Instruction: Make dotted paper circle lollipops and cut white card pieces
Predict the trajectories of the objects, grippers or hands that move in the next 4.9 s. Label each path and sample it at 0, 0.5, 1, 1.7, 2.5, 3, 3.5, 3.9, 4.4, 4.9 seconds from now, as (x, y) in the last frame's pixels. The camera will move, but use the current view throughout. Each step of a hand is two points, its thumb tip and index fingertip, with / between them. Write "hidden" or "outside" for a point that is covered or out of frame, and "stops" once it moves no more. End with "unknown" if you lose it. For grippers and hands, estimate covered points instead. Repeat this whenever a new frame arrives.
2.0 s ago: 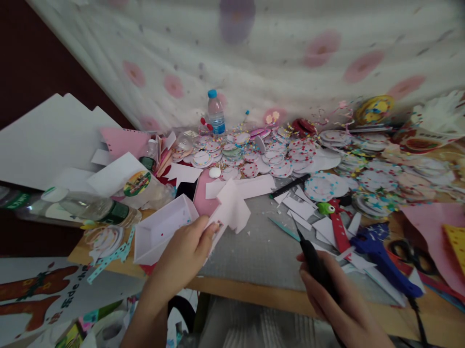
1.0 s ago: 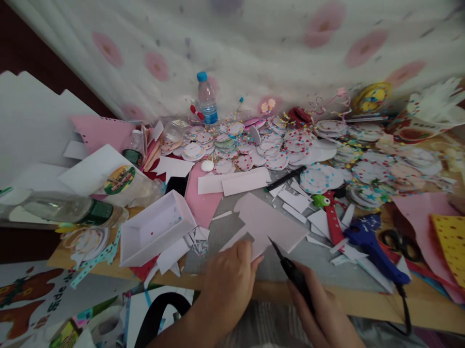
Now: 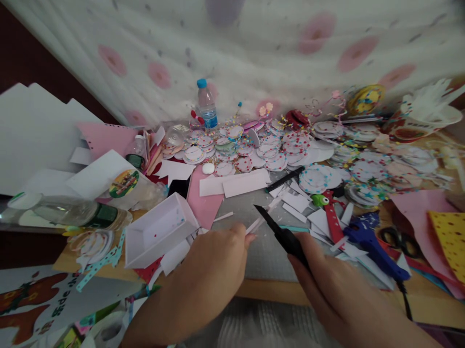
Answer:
black utility knife: (288, 241) (283, 239) (280, 239) (274, 240) (272, 241) (277, 249) (269, 264) (283, 279) (292, 279) (290, 236)
large white card piece: (270, 210) (267, 209) (267, 209) (267, 206) (269, 204) (258, 213) (249, 229) (264, 249) (276, 242) (270, 223)
left hand: (243, 236)/(241, 248) (243, 235)/(237, 246) (243, 234)/(238, 244) (241, 232)/(236, 242) (245, 227)/(240, 240) (239, 239)/(238, 257) (241, 263)/(237, 274) (251, 291)/(248, 306) (276, 287)/(273, 304) (273, 255)/(266, 277)
right hand: (288, 260)/(292, 268) (286, 255)/(288, 262) (284, 256)/(282, 259) (276, 257)/(273, 255) (273, 255)/(270, 252) (279, 256)/(270, 243) (263, 272)/(261, 265) (282, 284)/(273, 270) (293, 283)/(288, 291) (292, 244)/(296, 247)

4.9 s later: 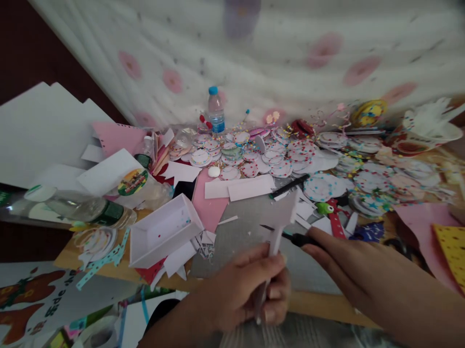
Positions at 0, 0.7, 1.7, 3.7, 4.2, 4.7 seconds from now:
black utility knife: (299, 240) (289, 234) (284, 231) (289, 236) (285, 237) (276, 236)
large white card piece: (282, 224) (265, 239) (261, 235) hidden hidden hidden
left hand: (286, 256)/(278, 278) (257, 210)/(254, 197) (247, 230)/(245, 230) unknown
right hand: (301, 248)/(304, 252) (292, 238)/(294, 247) (287, 237)/(286, 245) (289, 244)/(292, 254) (285, 243)/(284, 251) (277, 240)/(277, 249)

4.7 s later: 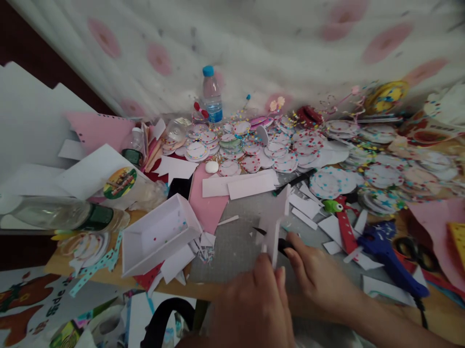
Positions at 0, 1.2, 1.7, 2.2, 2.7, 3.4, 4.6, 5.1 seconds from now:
black utility knife: (284, 246) (327, 241) (327, 241) (327, 241) (327, 241) (313, 223) (289, 278) (293, 280)
large white card piece: hidden (282, 271) (294, 260) (270, 238) (243, 251) (237, 252) (246, 279) (245, 278)
U-shaped white card offcut: hidden (229, 272) (214, 277) hidden hidden hidden hidden hidden
right hand: (284, 248)/(283, 255) (277, 248)/(269, 254) (295, 241)/(284, 246) (282, 238)/(264, 234) (299, 241)/(286, 235) (306, 228)/(311, 219) (288, 281)/(278, 264) (293, 281)/(282, 272)

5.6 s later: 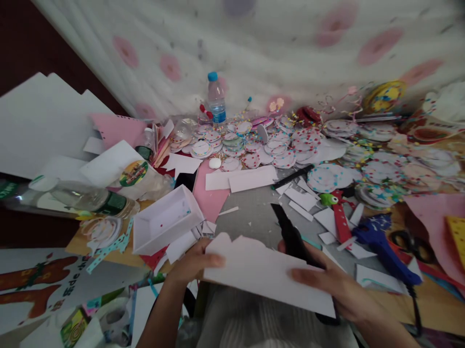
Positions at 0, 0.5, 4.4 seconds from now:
black utility knife: (295, 244) (313, 251) (258, 243)
large white card piece: (267, 272) (295, 273) hidden
left hand: (222, 257)/(222, 255) (308, 303)/(306, 255) unknown
right hand: (291, 261)/(282, 249) (319, 243)/(290, 252) (259, 251)/(256, 262)

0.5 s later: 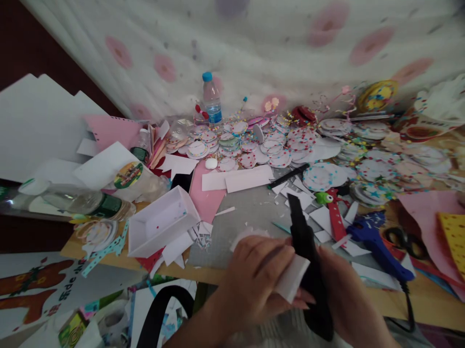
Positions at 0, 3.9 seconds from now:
black utility knife: (307, 251) (256, 247)
right hand: (313, 243)/(285, 252) (255, 251)/(252, 263)

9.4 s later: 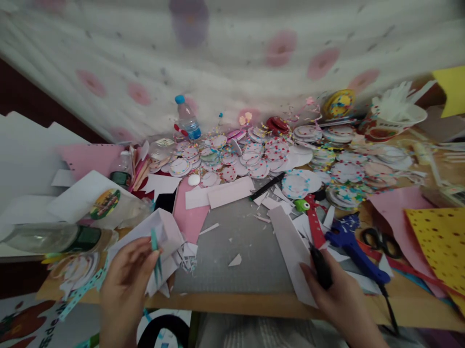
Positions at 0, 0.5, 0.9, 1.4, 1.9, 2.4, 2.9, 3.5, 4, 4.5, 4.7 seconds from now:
black utility knife: (320, 267) (255, 252) (257, 253) (260, 253) (271, 248) (280, 259) (287, 255) (285, 258) (283, 255) (282, 252) (281, 252)
large white card piece: (294, 253) (237, 250) (240, 250) (244, 250) (250, 249) (258, 256) (261, 254) (260, 256) (259, 254) (254, 247) (252, 247)
teal tweezers: (156, 253) (125, 281) (121, 282) (128, 282) (163, 255) hidden hidden (191, 215) stops
white rectangular card strip: (231, 192) (231, 192) (231, 192) (231, 192) (231, 192) (231, 192) (235, 191) (234, 248) (233, 246) stops
left hand: (159, 250)/(149, 239) (122, 284)/(112, 273) (118, 286)/(108, 276) (125, 286)/(114, 275) (162, 266)/(157, 258) (201, 209)/(199, 204) (230, 206)/(223, 194) (224, 245)/(225, 244) (231, 252)/(225, 229) (257, 272)/(233, 227) (258, 272)/(234, 227)
right hand: (303, 263)/(307, 256) (248, 256)/(248, 245) unknown

